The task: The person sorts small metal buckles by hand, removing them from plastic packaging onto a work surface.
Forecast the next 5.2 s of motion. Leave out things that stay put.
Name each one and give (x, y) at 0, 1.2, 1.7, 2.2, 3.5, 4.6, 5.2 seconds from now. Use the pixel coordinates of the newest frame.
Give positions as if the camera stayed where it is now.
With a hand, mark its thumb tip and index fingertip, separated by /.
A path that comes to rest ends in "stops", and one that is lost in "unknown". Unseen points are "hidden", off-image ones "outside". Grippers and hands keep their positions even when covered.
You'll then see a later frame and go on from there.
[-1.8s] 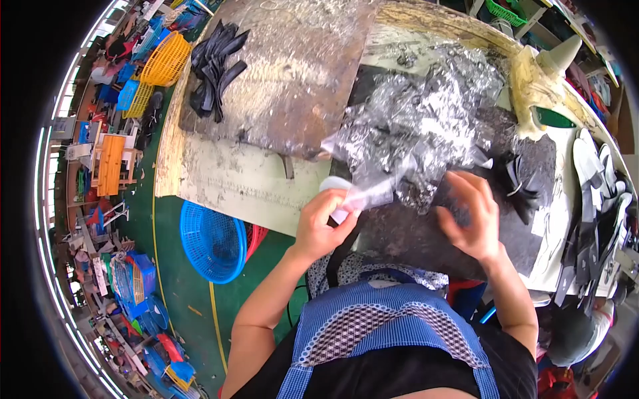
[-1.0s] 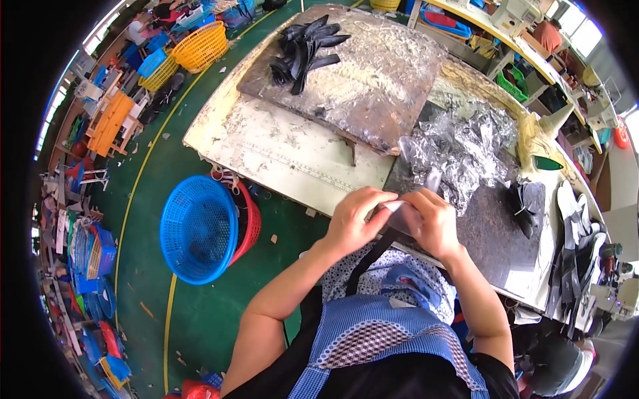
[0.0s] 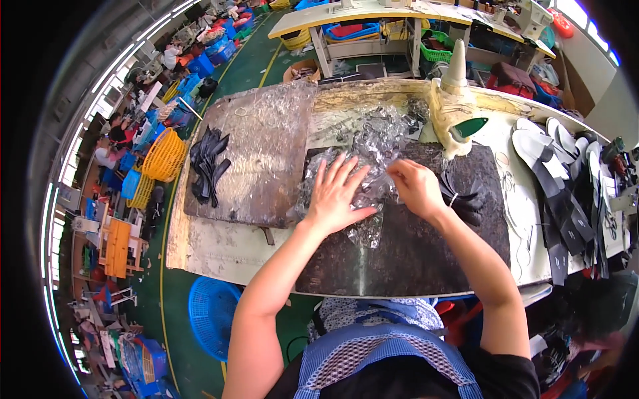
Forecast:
small clear buckle packet: hidden (395, 178) (411, 220) (414, 199) hidden hidden hidden
left hand: (371, 209)/(369, 166) (343, 181)/(340, 153) (407, 223)/(409, 217) (405, 219)/(405, 193) (374, 161)/(387, 158) (377, 155)/(384, 154) (380, 183)/(378, 175)
right hand: (394, 181)/(392, 164) (403, 169)/(395, 168) (421, 208)/(421, 205) (432, 202)/(433, 196) (412, 181)/(408, 184) (406, 174)/(406, 177) (444, 166)/(439, 169)

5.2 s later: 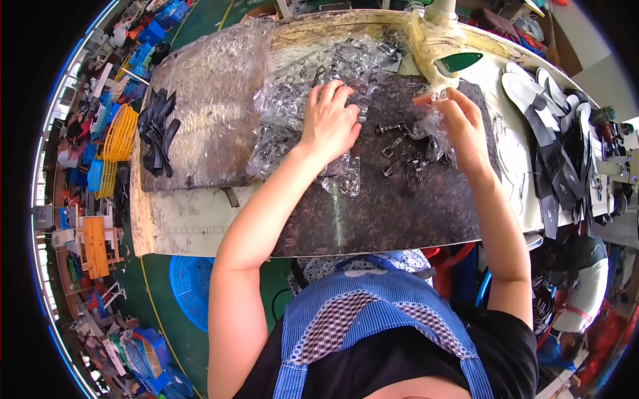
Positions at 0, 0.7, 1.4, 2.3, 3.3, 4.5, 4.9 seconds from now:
bunch of empty clear plastic wrappers: (431, 128) (429, 143) (428, 128) (413, 131) (425, 128) (428, 142) (433, 160)
left hand: (355, 122)/(351, 113) (355, 94)/(362, 92) (348, 84)/(357, 90) (385, 108)/(386, 99) (329, 134)/(330, 129) (404, 113)/(398, 96) (377, 93)/(375, 88)
right hand: (436, 102)/(428, 105) (421, 110)/(414, 120) (441, 102)/(446, 107) (412, 107)/(404, 96) (438, 105)/(445, 115) (423, 105)/(420, 97) (421, 113)/(422, 113)

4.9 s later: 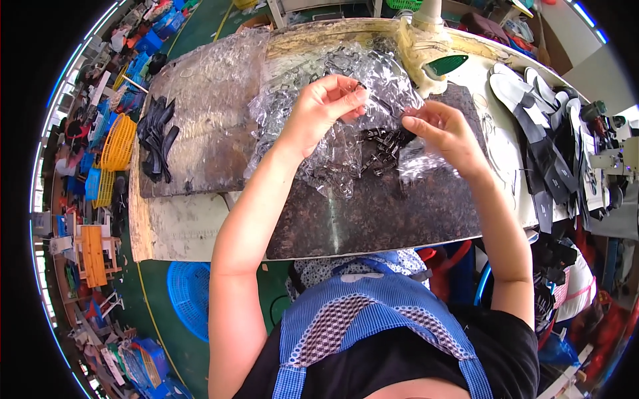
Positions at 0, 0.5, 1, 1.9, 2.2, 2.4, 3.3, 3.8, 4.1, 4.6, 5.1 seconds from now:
bunch of empty clear plastic wrappers: (423, 160) (443, 151) (438, 158) (415, 156) (449, 168) (448, 182) (412, 157) (421, 149) (423, 153) (427, 155) (419, 149)
left hand: (367, 97)/(366, 93) (341, 101)/(342, 100) (360, 110)/(365, 110) (387, 101)/(386, 98) (352, 169)/(345, 152) (346, 143)/(345, 138) (385, 112)/(380, 108) (388, 130)/(385, 122) (373, 105)/(377, 94) (336, 180)/(336, 170) (316, 96)/(322, 88)
right hand: (410, 115)/(411, 116) (423, 114)/(433, 125) (429, 122)/(417, 122) (418, 111)/(407, 111) (458, 139)/(442, 127) (436, 147)/(428, 132) (401, 119)/(397, 113) (411, 109)/(405, 105) (419, 105)/(414, 104) (428, 123)/(429, 122) (412, 104)/(403, 100)

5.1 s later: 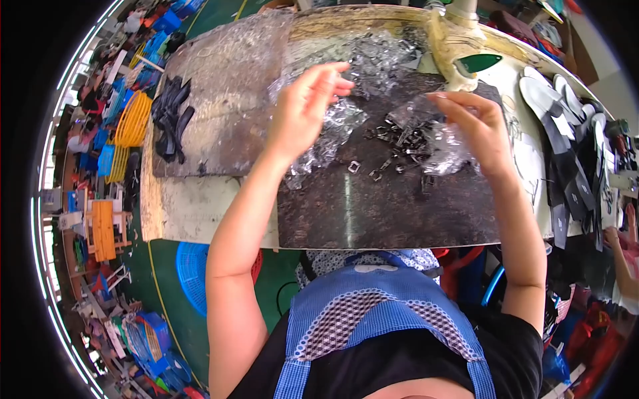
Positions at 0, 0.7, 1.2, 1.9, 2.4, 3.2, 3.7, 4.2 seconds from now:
red plastic bag: (456, 265) (456, 265) (456, 265) (456, 265) (456, 265) (456, 265) (456, 265) (481, 280)
bunch of empty clear plastic wrappers: (446, 150) (432, 153) (435, 135) (450, 155) (457, 138) (465, 294) (444, 279) hidden
left hand: (342, 85)/(348, 76) (340, 70)/(343, 68) (346, 83)/(351, 80) (368, 50)/(378, 60) (368, 97)/(368, 98) (368, 199)/(376, 176) (337, 177)/(345, 169) (311, 151)/(314, 142)
right hand: (443, 102)/(433, 96) (422, 112)/(421, 91) (429, 91)/(424, 92) (460, 127)/(453, 118) (454, 101)/(453, 99) (479, 291)/(471, 289) (452, 273)/(443, 274) (450, 282)/(453, 285)

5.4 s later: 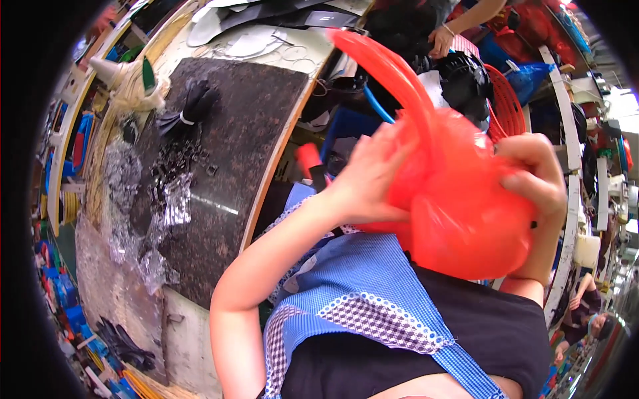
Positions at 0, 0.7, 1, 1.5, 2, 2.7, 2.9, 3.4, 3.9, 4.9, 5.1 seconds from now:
red plastic bag: (459, 195) outside outside (246, 397) (246, 397) hidden hidden hidden hidden hidden hidden
small clear buckle packet: (178, 199) (178, 199) (178, 199) (176, 201) (167, 188) (150, 176) (154, 173) (139, 176) (147, 174) (166, 180) (165, 172)
left hand: (405, 211)/(418, 137) outside outside outside (175, 198)/(165, 195) (177, 185)/(171, 185) (179, 181)/(174, 181) (157, 191)/(163, 186) (158, 196)/(166, 190) (167, 190)/(168, 186) (170, 184)/(158, 178)
right hand: (512, 177)/(499, 157) (192, 208)/(190, 212) (229, 263)/(229, 265) (190, 190)/(174, 188) (172, 175)/(168, 178) (178, 132)/(186, 139) (183, 139)/(190, 140) (176, 162)/(182, 157) (180, 157)/(185, 155) (185, 174)/(180, 165) (185, 159)/(182, 152)

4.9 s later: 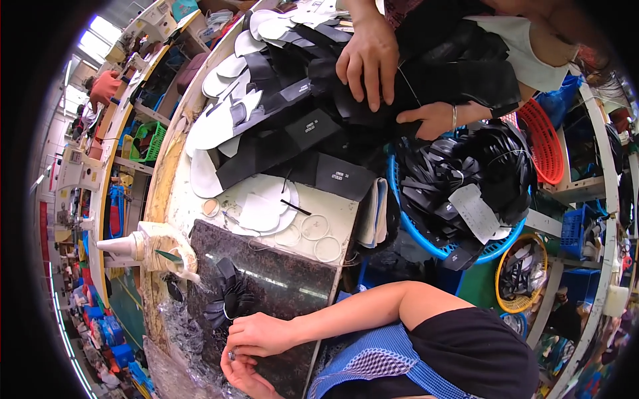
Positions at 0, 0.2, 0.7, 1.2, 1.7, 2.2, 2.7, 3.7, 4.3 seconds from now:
small clear buckle packet: (230, 356) (227, 354) (224, 351) (226, 345) (225, 348) (223, 346) (227, 342) hidden hidden
left hand: (233, 360)/(230, 348) (233, 353)/(221, 349) (228, 354)/(223, 355) (229, 354)/(223, 348) (227, 354)/(225, 352) (224, 348)/(216, 344) (227, 347)/(221, 341) (234, 356)/(209, 351) (244, 371)/(216, 371)
right hand: (244, 355)/(237, 349) (241, 350)/(236, 344) (239, 350)/(238, 343) (232, 335)/(233, 331) (243, 353)/(236, 342) (238, 347)/(237, 339) (237, 346)/(235, 335) (230, 363)/(222, 358) (203, 314)/(201, 320)

